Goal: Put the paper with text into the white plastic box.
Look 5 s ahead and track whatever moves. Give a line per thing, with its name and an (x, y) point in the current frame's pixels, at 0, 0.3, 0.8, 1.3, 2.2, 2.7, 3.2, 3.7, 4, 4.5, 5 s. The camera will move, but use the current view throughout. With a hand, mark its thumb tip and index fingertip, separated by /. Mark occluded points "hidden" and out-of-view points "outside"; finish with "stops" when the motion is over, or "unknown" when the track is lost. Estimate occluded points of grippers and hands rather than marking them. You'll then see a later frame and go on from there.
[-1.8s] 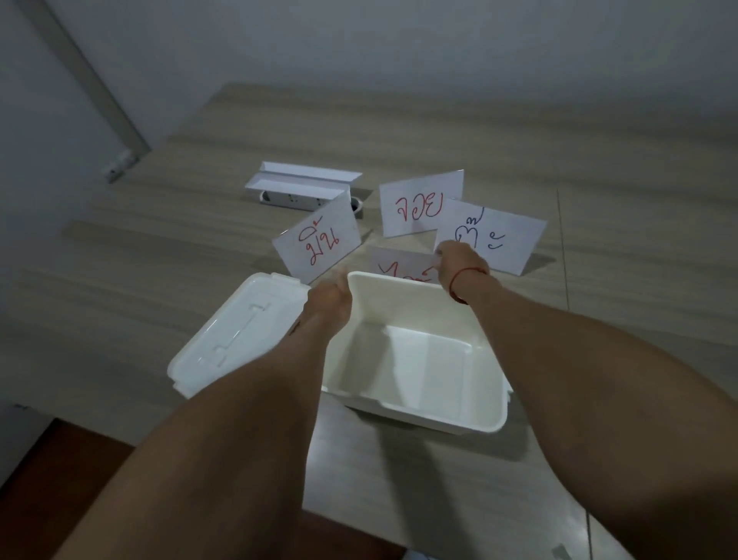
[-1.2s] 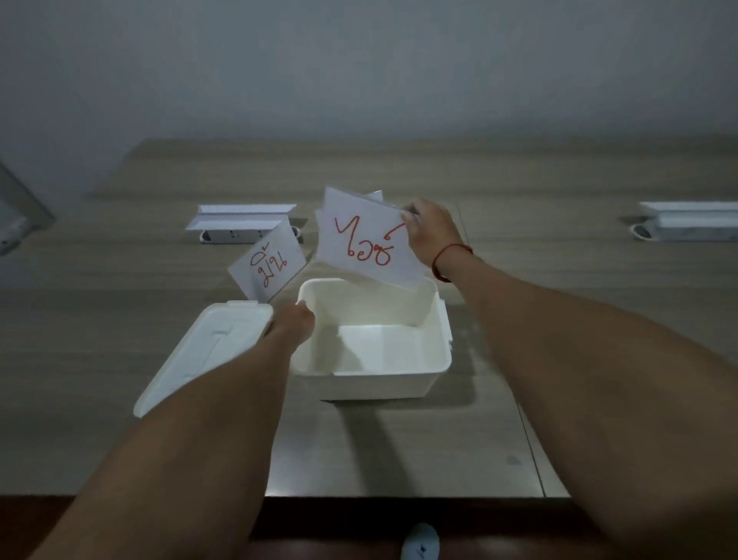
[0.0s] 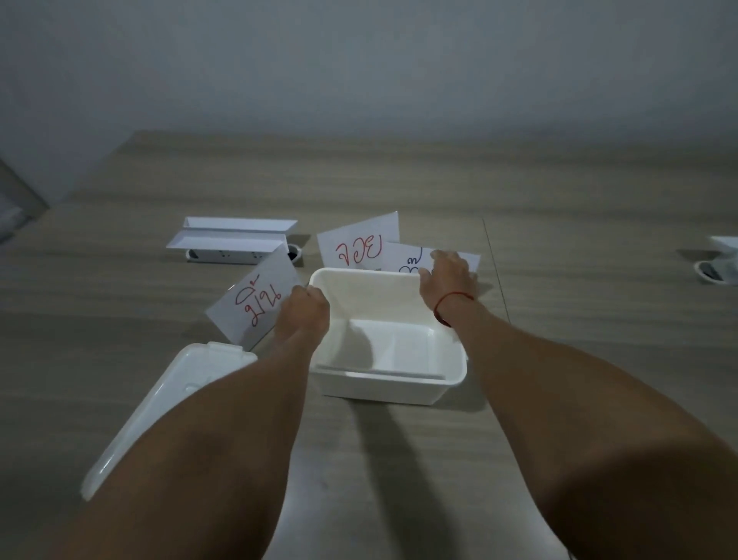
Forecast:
white plastic box: (386, 336) (390, 326) (391, 326) (382, 345) (375, 330) (354, 318) (359, 325) (358, 328) (355, 323) (348, 310) (348, 303)
paper card with blue text ต๊ะ: (421, 261) (415, 260) (413, 236) (382, 287) (355, 352) (355, 352) (355, 352) hidden hidden hidden hidden
paper card with red text มิ้น: (255, 300) (255, 300) (255, 300) (255, 300) (266, 288) (262, 281) (319, 217) (374, 335) (355, 343) stops
paper card with red text จอย: (359, 245) (359, 245) (359, 245) (359, 245) (359, 245) (359, 245) (359, 245) (359, 245) (359, 245) (347, 237) (340, 245)
left hand: (306, 290)/(307, 304) (308, 281)/(310, 299) (314, 278)/(308, 287) (305, 298)/(300, 303) (257, 272)/(244, 266) (252, 270)/(247, 273) (294, 189)/(298, 201) (361, 329)/(352, 332) (338, 294)/(323, 316) (297, 258)/(304, 278) (301, 254)/(307, 274)
right hand: (425, 266)/(435, 252) (437, 254)/(444, 253) (444, 224)/(442, 222) (395, 239)/(396, 242) (378, 271)/(378, 268) (351, 263)/(355, 257) (432, 302)/(444, 285) (451, 324)/(453, 313) (437, 312)/(442, 303) (364, 237)/(367, 226) (366, 232)/(358, 232)

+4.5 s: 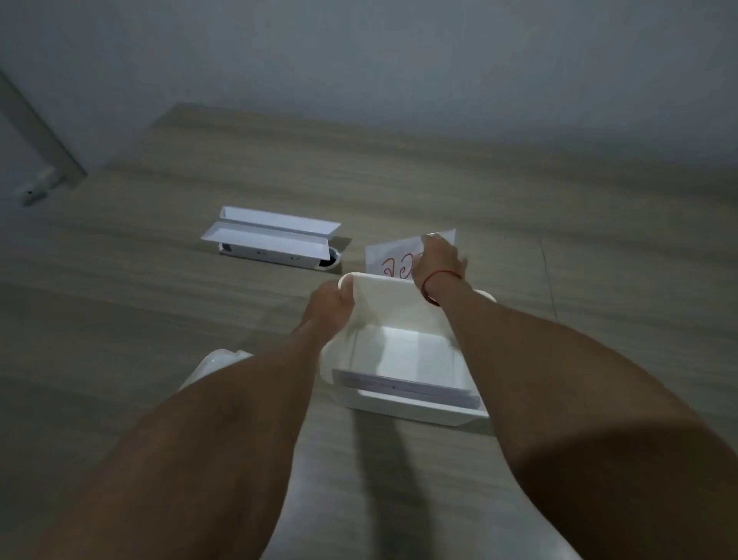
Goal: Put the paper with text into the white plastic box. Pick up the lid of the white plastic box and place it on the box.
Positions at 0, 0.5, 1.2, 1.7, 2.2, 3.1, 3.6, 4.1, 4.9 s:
white plastic box: (404, 349) (405, 342) (416, 375) (411, 392) (408, 436) stops
white plastic lid with handle: (216, 365) (216, 365) (216, 365) (216, 365) (216, 365) (213, 439) (76, 252) (250, 206) (413, 278)
paper card with red text จอย: (404, 257) (393, 263) (433, 271) (400, 397) stops
left hand: (345, 274)/(347, 294) (350, 269)/(350, 289) (335, 324)/(332, 317) (331, 337)/(321, 330) (247, 323)/(237, 321) (121, 498)/(116, 521) outside (0, 242)/(23, 221) (312, 261)/(302, 273)
right hand: (420, 257)/(423, 244) (420, 250)/(410, 247) (450, 222)/(436, 206) (422, 370)/(408, 369) (337, 306)/(351, 287) (221, 397)/(248, 367) (192, 125)/(196, 190) (349, 206)/(351, 200) (521, 290)/(526, 294)

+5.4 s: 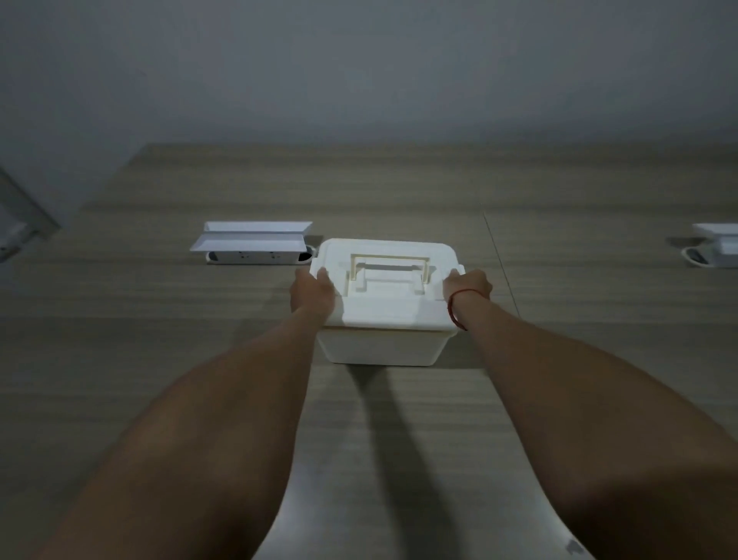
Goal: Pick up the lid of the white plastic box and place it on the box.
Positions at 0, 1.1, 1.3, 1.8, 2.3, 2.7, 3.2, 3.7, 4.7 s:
white plastic box: (385, 341) (385, 341) (385, 341) (385, 341) (385, 341) (385, 341) (385, 341) (376, 328) (376, 301)
white plastic lid with handle: (387, 283) (383, 291) (382, 290) (383, 292) (384, 284) (383, 283) (384, 284) (382, 283) (378, 249)
left hand: (320, 270)/(308, 277) (324, 275)/(309, 296) (324, 275)/(303, 291) (314, 278)/(315, 288) (316, 269)/(316, 267) (316, 267)/(310, 257) (356, 249)/(310, 270) (345, 272)/(304, 261) (348, 278)/(312, 271)
right hand: (454, 271)/(464, 280) (423, 267)/(443, 293) (428, 268)/(454, 292) (441, 273)/(462, 294) (445, 269)/(458, 282) (449, 266)/(454, 272) (412, 250)/(454, 266) (420, 271)/(452, 273) (416, 282)/(436, 267)

